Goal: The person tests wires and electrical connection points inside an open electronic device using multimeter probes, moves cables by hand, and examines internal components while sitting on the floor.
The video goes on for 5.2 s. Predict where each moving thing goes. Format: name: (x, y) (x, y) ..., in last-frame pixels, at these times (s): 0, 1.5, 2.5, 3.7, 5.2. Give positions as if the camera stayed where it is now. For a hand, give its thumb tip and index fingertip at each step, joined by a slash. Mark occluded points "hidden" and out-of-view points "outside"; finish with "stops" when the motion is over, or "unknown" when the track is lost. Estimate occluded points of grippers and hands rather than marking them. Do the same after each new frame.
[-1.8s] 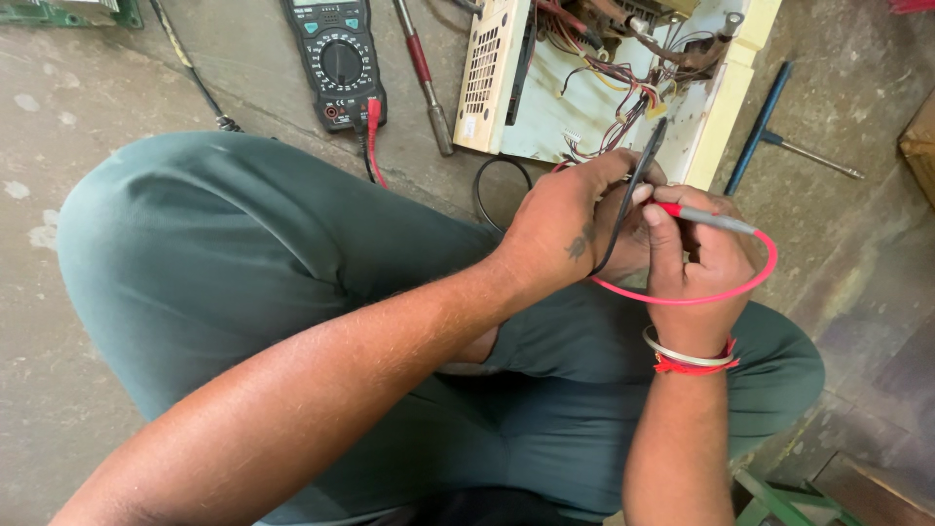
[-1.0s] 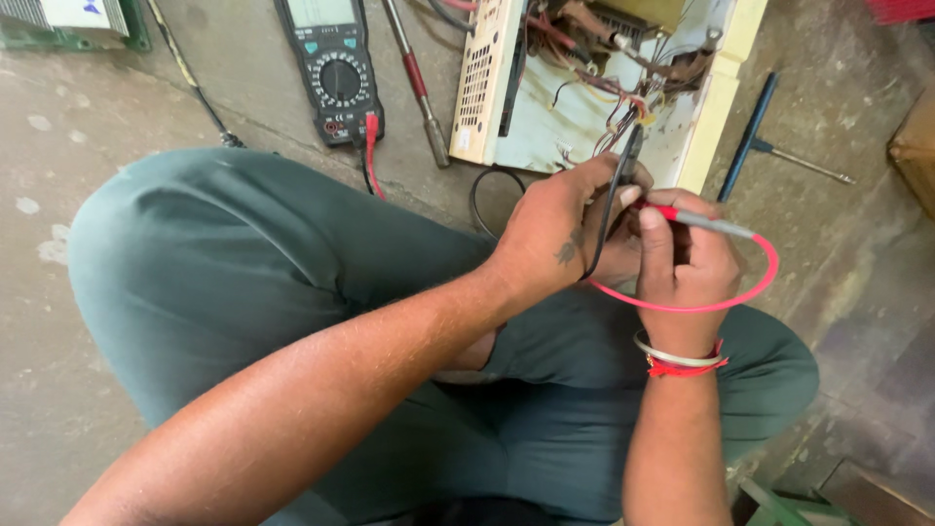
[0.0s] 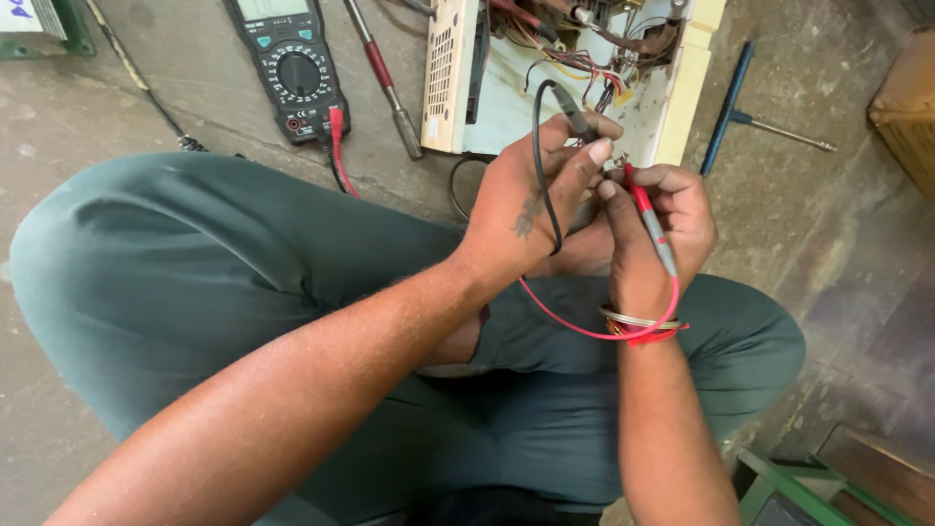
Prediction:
black multimeter probe: (576, 117) (587, 110) (581, 120) (597, 144) (590, 167)
left hand: (602, 150)/(607, 133) (610, 150)/(618, 142) (602, 164)/(613, 150) (605, 184)/(603, 182) (605, 196)/(614, 180)
right hand: (607, 186)/(637, 175) (612, 185)/(636, 178) (609, 190)/(631, 182) (620, 206)/(631, 190) (612, 218)/(625, 200)

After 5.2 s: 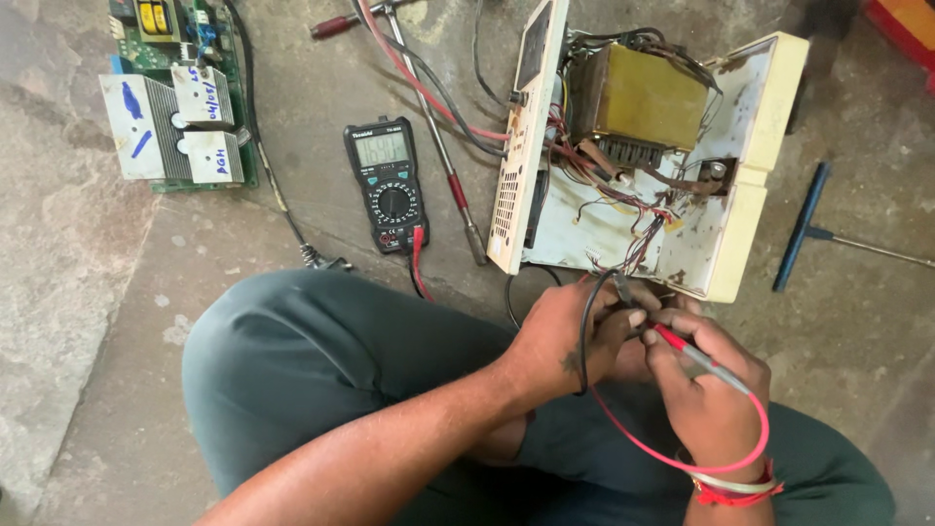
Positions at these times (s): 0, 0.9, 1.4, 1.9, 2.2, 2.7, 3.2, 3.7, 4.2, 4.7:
red multimeter probe: (690, 351) (689, 336) (770, 193) (768, 187) (843, 242) (708, 353) (670, 342) stops
black multimeter probe: (622, 289) (607, 271) (602, 275) (607, 270) (602, 268) (608, 269) (613, 281) stops
left hand: (636, 318)/(647, 303) (617, 302)/(629, 286) (608, 303)/(624, 288) (614, 300)/(626, 284) (611, 297)/(624, 283) (612, 299)/(627, 283) (621, 303)/(634, 288) (619, 308)/(627, 296) (621, 309)/(626, 302) (621, 311)/(629, 305)
right hand: (652, 333)/(665, 317) (659, 322)/(667, 304) (746, 162)/(760, 153) (730, 162)/(741, 151) (843, 185)/(860, 152) (676, 335)/(678, 312) (640, 326)/(646, 310) (633, 325)/(644, 315) stops

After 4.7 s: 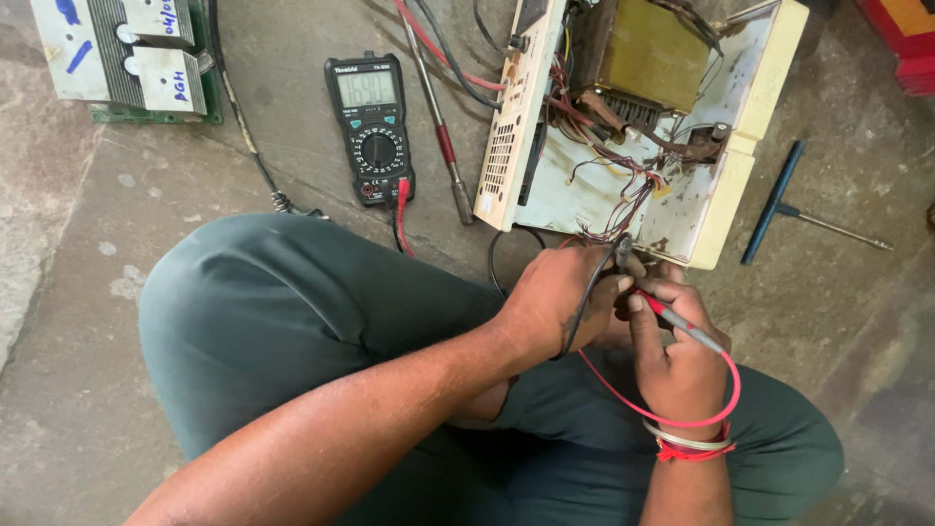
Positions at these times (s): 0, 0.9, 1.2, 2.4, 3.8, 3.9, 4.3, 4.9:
red multimeter probe: (672, 317) (700, 329) (676, 302) (709, 338) (660, 320) (662, 318) (758, 307) hidden
black multimeter probe: (622, 254) (617, 245) (612, 235) (621, 243) (632, 262) (635, 261) (610, 234) hidden
left hand: (625, 281)/(631, 277) (616, 277)/(631, 264) (628, 268)/(639, 258) (627, 266)/(635, 253) (632, 283)/(628, 279) (633, 289)/(630, 279) (609, 265)/(622, 250) (602, 268)/(605, 238)
right hand: (634, 297)/(643, 289) (652, 296)/(659, 295) (642, 291)/(648, 275) (699, 306)/(686, 299) (633, 300)/(652, 287) (634, 300)/(652, 284) (726, 266)/(729, 269) (467, 154)/(473, 154)

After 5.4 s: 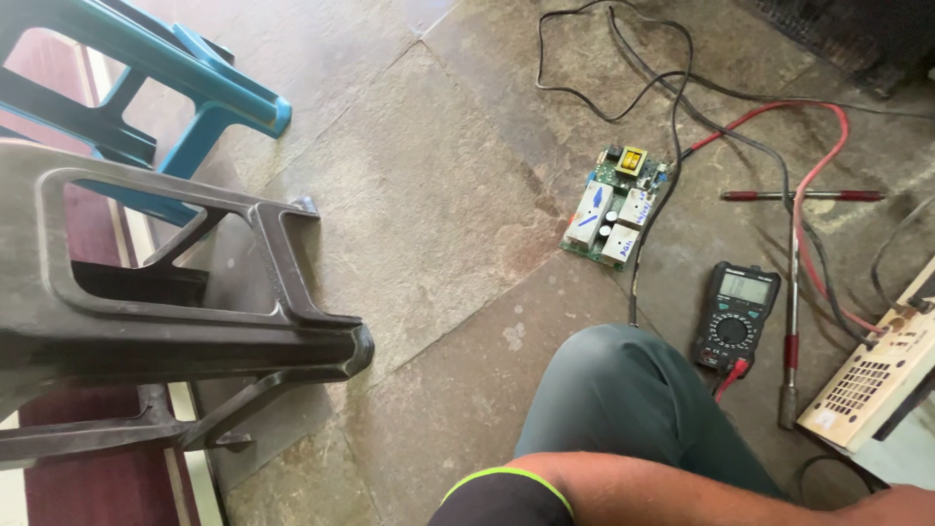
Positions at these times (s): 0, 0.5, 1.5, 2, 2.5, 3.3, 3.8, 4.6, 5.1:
black multimeter probe: hidden hidden (929, 485) (919, 488) (925, 484) (922, 481) (911, 483) outside hidden
left hand: outside outside (921, 513)/(905, 515) (910, 515)/(899, 510) (915, 512)/(908, 506) (908, 509)/(893, 503) (885, 519)/(874, 503) outside outside
right hand: (767, 399)/(771, 396) outside outside outside outside (905, 524)/(925, 514) outside outside outside

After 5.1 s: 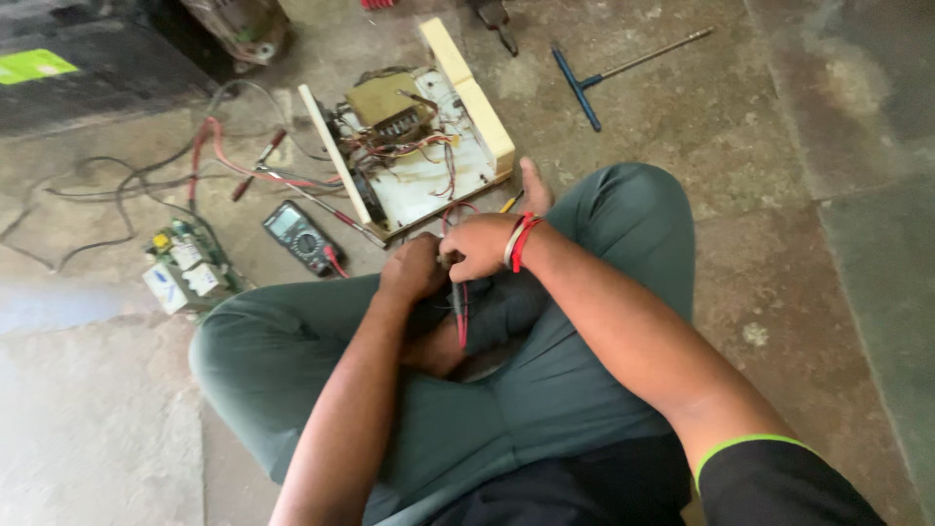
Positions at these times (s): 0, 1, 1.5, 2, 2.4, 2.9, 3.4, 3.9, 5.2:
red multimeter probe: (459, 292) (467, 227) (457, 222) hidden hidden hidden hidden (420, 199) hidden
left hand: (451, 257)/(436, 251) (456, 250)/(437, 246) (403, 201)/(399, 201) (562, 234)/(548, 214) (553, 258)/(557, 255) (573, 284)/(560, 260) (501, 231)/(490, 217) (411, 196)/(430, 203) (440, 223)/(451, 209)
right hand: (457, 276)/(454, 267) (449, 225)/(444, 209) (458, 228)/(453, 220) (459, 231)/(450, 234) (458, 234)/(447, 232) (459, 232)/(449, 231) (456, 219)/(445, 214) (415, 205)/(409, 189) (499, 200)/(496, 205)

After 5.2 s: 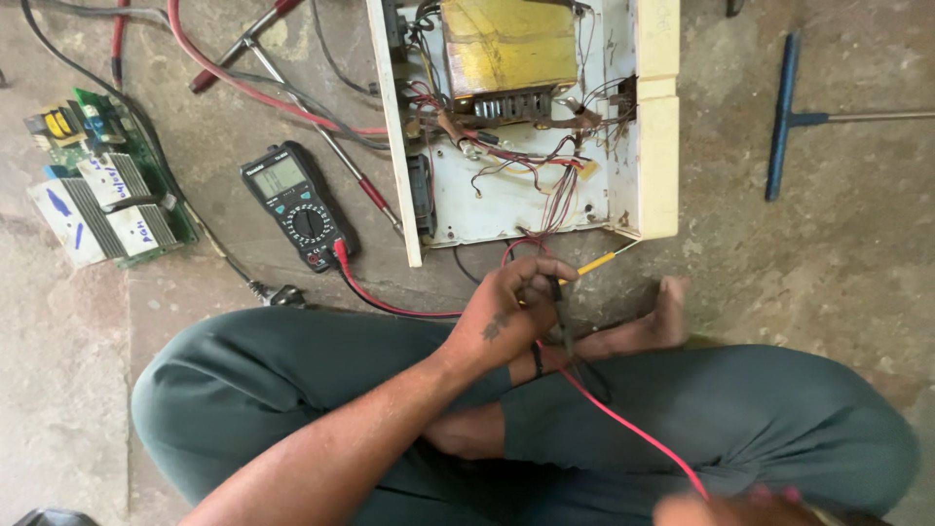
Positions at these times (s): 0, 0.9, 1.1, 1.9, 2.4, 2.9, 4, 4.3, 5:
red multimeter probe: hidden (635, 220) (537, 232) (472, 240) (467, 248) stops
black multimeter probe: hidden (371, 62) (404, 57) (409, 65) (419, 60) (417, 57) (408, 54) stops
left hand: (550, 308)/(570, 279) (413, 71)/(412, 46) (431, 80)/(432, 65) (420, 85)/(407, 60) (424, 83)/(405, 53) (424, 87)/(412, 64) (422, 91)/(407, 72) (412, 90)/(398, 76) (419, 97)/(400, 83)
right hand: (652, 299)/(635, 284) (600, 234)/(590, 172) (507, 250)/(514, 239) (446, 244)/(454, 229) (442, 245)/(450, 231) (443, 240)/(442, 221) (443, 241)/(447, 220) stops

